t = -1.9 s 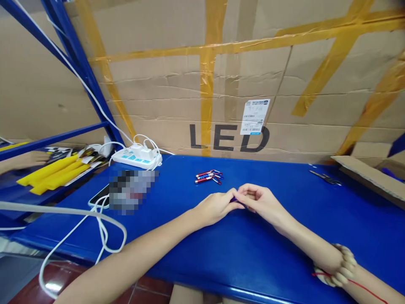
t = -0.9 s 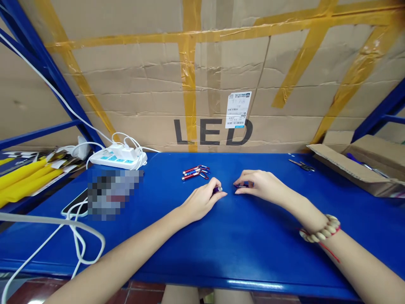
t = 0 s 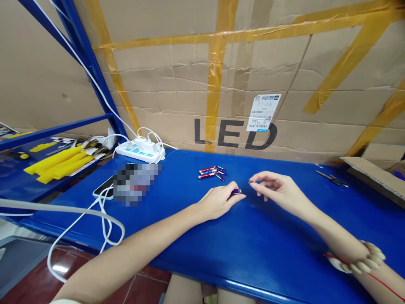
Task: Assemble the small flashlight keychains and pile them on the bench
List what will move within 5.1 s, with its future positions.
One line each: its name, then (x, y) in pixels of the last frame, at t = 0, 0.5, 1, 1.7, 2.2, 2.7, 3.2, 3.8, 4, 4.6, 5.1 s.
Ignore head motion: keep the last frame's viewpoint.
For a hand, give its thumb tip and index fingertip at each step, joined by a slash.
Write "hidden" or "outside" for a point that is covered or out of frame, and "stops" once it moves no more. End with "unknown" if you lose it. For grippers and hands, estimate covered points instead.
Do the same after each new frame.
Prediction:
purple mini flashlight body: (235, 193) (239, 191) (243, 205) (241, 191) (232, 185) (233, 186) (235, 189) (239, 192) (242, 195) (243, 202) (240, 190)
small silver end cap: (250, 182) (246, 189) (249, 205) (250, 204) (250, 204) (247, 203) (251, 189) (247, 191) (248, 195) (247, 201) (247, 199)
left hand: (244, 196)/(239, 195) (243, 193)/(243, 196) (245, 205)/(246, 207) (242, 194)/(247, 192) (237, 187)/(238, 186) (238, 188)/(235, 184) (239, 191)/(239, 187) (243, 195)/(245, 192) (246, 199)/(248, 195) (240, 202)/(243, 201) (240, 192)/(245, 190)
right hand: (250, 186)/(248, 184) (249, 190)/(248, 190) (247, 204)/(252, 206) (246, 189)/(253, 207) (246, 197)/(246, 194) (248, 207)/(247, 202) (249, 194)/(253, 192) (251, 192)/(246, 191) (250, 196)/(249, 195) (244, 204)/(250, 215) (244, 191)/(246, 200)

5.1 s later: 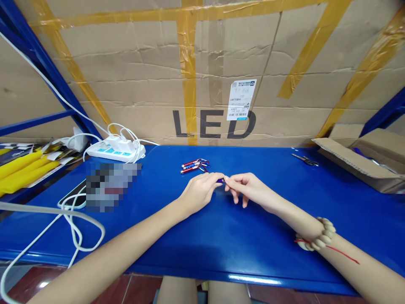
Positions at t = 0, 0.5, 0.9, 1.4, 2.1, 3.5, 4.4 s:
small silver end cap: (227, 189) (227, 187) (225, 188) (225, 182) (222, 180) (226, 188) (225, 186)
left hand: (221, 183)/(226, 180) (223, 189)/(226, 190) (223, 190)/(224, 189) (222, 185)/(226, 182) (220, 183)/(224, 182) (223, 191)/(228, 190) (223, 190)/(224, 190)
right hand: (223, 181)/(227, 189) (226, 187)/(229, 188) (224, 186)/(229, 189) (223, 182)/(227, 187) (229, 182)/(226, 179) (228, 186)/(228, 189) (225, 185)/(228, 186)

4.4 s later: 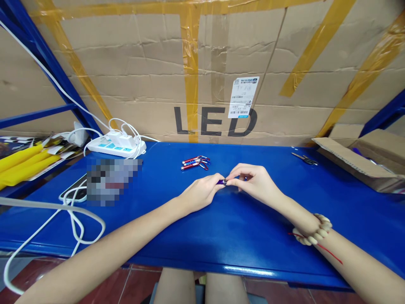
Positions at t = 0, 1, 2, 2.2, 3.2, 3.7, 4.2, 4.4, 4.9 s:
purple mini flashlight body: (220, 182) (221, 180) (223, 190) (223, 188) (220, 181) (221, 188) (218, 184) (218, 184) (219, 179)
small silver end cap: (225, 182) (225, 179) (227, 191) (226, 189) (224, 181) (224, 188) (225, 183) (224, 183) (224, 178)
left hand: (223, 185)/(224, 186) (223, 183)/(227, 178) (223, 192)/(225, 191) (223, 191)/(225, 191) (223, 183)/(227, 183) (223, 192)/(225, 189) (221, 188)/(220, 188) (221, 186)/(220, 187) (223, 183)/(227, 179)
right hand: (225, 181)/(228, 182) (223, 182)/(225, 182) (227, 192)/(231, 196) (226, 189)/(231, 199) (228, 181)/(225, 180) (225, 187)/(227, 190) (223, 183)/(227, 186) (223, 183)/(226, 184) (224, 178)/(227, 179)

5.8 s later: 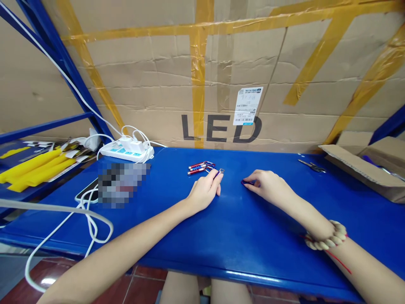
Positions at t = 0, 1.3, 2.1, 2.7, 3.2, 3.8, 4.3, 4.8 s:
purple mini flashlight body: (218, 175) (218, 179) (216, 179) (216, 178) (221, 181) (223, 181) (222, 177) (226, 182)
purple carabiner clip: (246, 182) (227, 190) (228, 191) (229, 192) (232, 195) (234, 196) (234, 175) (233, 174)
small silver end cap: (221, 171) (222, 173) (219, 170) (219, 168) (225, 175) (227, 177) (226, 174) (230, 180)
left hand: (223, 174)/(220, 184) (226, 182)/(222, 185) (229, 181)/(223, 183) (228, 181)/(223, 180) (227, 184)/(224, 183) (228, 185)/(225, 185) (227, 179)/(223, 186) (230, 184)/(227, 187)
right hand: (246, 184)/(243, 183) (228, 192)/(224, 192) (228, 190)/(225, 192) (226, 195)/(221, 175) (227, 196)/(230, 199) (227, 195)/(229, 200) (237, 180)/(233, 180) (237, 179)/(232, 175)

